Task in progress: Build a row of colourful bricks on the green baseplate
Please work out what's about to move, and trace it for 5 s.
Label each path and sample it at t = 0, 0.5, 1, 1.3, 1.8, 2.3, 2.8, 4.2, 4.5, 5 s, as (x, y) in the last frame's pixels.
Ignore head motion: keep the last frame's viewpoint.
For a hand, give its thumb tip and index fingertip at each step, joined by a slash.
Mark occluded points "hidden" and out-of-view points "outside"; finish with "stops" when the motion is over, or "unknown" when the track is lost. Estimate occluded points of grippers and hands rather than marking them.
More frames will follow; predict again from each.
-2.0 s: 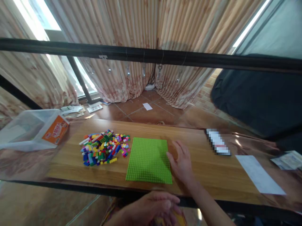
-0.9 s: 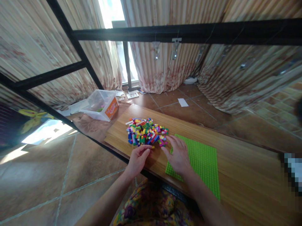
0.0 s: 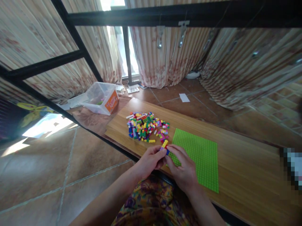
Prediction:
long yellow brick: (165, 144) (161, 147) (160, 150) (164, 150) (163, 143) (163, 145) (162, 146) (162, 147) (163, 145) (184, 148)
long dark blue brick: hidden (156, 162) (152, 154) (155, 156) (151, 150) hidden hidden (154, 147) (154, 145) (159, 144)
small lilac brick: (162, 149) (159, 150) (157, 152) (160, 154) (156, 147) (158, 147) (148, 142) (159, 151) stops
small blue brick: (168, 152) (170, 151) (157, 140) stops
red brick: (167, 147) (162, 151) (164, 153) (165, 154) (160, 147) (162, 152) (158, 139) hidden hidden hidden
left hand: (169, 149)/(167, 157) (164, 154)/(162, 157) (161, 156)/(161, 154) (163, 158)/(164, 159) (156, 151)/(159, 147) (162, 149)/(161, 146) (152, 143)/(153, 144) (152, 152)/(155, 142) (152, 151)/(155, 142) (157, 147)/(160, 139)
right hand: (168, 156)/(165, 147) (170, 154)/(168, 147) (163, 148)/(159, 144) (166, 146)/(163, 147) (165, 144)/(162, 140) (165, 146)/(160, 146) (160, 134)/(158, 134) (164, 151)/(162, 145) (165, 147)/(164, 144) (187, 152)/(185, 149)

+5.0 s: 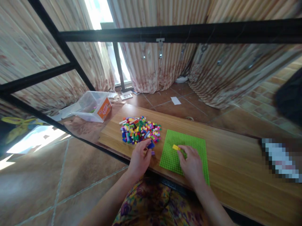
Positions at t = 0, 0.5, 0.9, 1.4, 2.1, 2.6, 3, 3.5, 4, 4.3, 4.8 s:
long yellow brick: (176, 148) (195, 151) (194, 151) (194, 152) (194, 160) (194, 160) (194, 160) (190, 160) hidden hidden hidden
long dark blue brick: (151, 146) (179, 142) (178, 142) (179, 141) (180, 147) stops
left hand: (150, 149)/(152, 141) (175, 143)/(183, 139) (174, 143)/(182, 139) (176, 142)/(182, 142) (177, 147)/(184, 148) (167, 141)/(174, 134) (174, 145)/(180, 141) (178, 147)/(181, 147) (177, 147)/(181, 146) (169, 145)/(179, 140) (176, 145)/(179, 141)
right hand: (178, 150)/(177, 148) (198, 156)/(196, 151) (198, 156)/(195, 151) (198, 156)/(196, 152) (196, 164)/(196, 160) (197, 164)/(196, 160) (197, 164)/(197, 160) (193, 162)/(192, 157) (182, 148)/(180, 147) stops

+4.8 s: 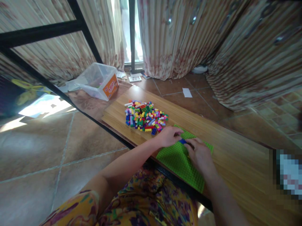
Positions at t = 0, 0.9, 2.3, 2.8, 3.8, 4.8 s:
small lilac brick: (153, 140) (153, 140) (153, 140) (153, 140) (185, 145) (182, 144)
left hand: (180, 138)/(184, 135) (178, 138)/(179, 138) (182, 142)/(184, 144) (151, 140)/(156, 135) (185, 147)/(186, 147) (178, 145)/(183, 143)
right hand: (186, 143)/(183, 142) (184, 143)/(180, 144) (191, 157)/(189, 153) (191, 159)/(190, 154) (187, 159)/(187, 154) (184, 145)/(182, 144)

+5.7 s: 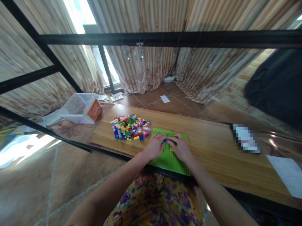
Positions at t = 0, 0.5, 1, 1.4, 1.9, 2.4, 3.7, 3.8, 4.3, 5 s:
long yellow brick: (171, 149) (172, 149) (171, 141) stops
left hand: (163, 145)/(168, 139) (169, 150)/(170, 142) (165, 149)/(171, 142) (162, 148)/(169, 137) (164, 150)/(170, 142) (160, 142)/(163, 133) (175, 152)/(173, 141) (174, 154)/(173, 142) (157, 152)/(156, 139) (158, 160)/(159, 148)
right hand: (169, 140)/(167, 139) (172, 150)/(171, 148) (171, 142)/(170, 142) (170, 143)/(169, 142) (170, 142)/(169, 143) (189, 141)/(186, 140) (188, 153)/(184, 152) (188, 153)/(183, 152) (182, 135)/(179, 133) (161, 124)/(166, 119)

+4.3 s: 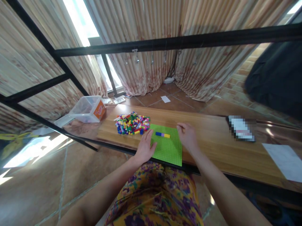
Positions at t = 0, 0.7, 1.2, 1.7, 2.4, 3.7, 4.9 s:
clump of green, white and orange bricks: hidden hidden hidden hidden hidden (129, 130) (146, 130)
left hand: (156, 143)/(154, 131) (157, 151)/(158, 140) (161, 151)/(163, 143) (162, 149)/(163, 143) (163, 151)/(163, 144) (130, 133)/(130, 126) (147, 129)/(148, 125)
right hand: (178, 127)/(176, 126) (160, 119)/(164, 114) (154, 122)/(158, 115) (163, 120)/(169, 112) (154, 122)/(162, 115) (168, 128)/(170, 124) (149, 130)/(148, 127)

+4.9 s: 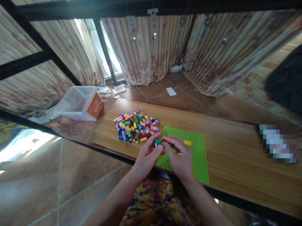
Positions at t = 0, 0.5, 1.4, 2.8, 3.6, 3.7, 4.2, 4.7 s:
small magenta brick: hidden hidden hidden hidden (151, 137) (150, 137) (149, 140) (150, 146)
left hand: (162, 145)/(162, 136) (158, 140)/(162, 141) (159, 143)/(158, 144) (153, 148)/(152, 136) (145, 145)/(148, 135) (145, 143)/(147, 134) (151, 143)/(151, 140) (153, 145)/(153, 143)
right hand: (164, 144)/(162, 140) (166, 140)/(162, 142) (163, 139)/(160, 147) (158, 145)/(153, 130) (151, 138)/(149, 134) (150, 138)/(148, 134) (151, 143)/(151, 136) (154, 144)/(151, 141)

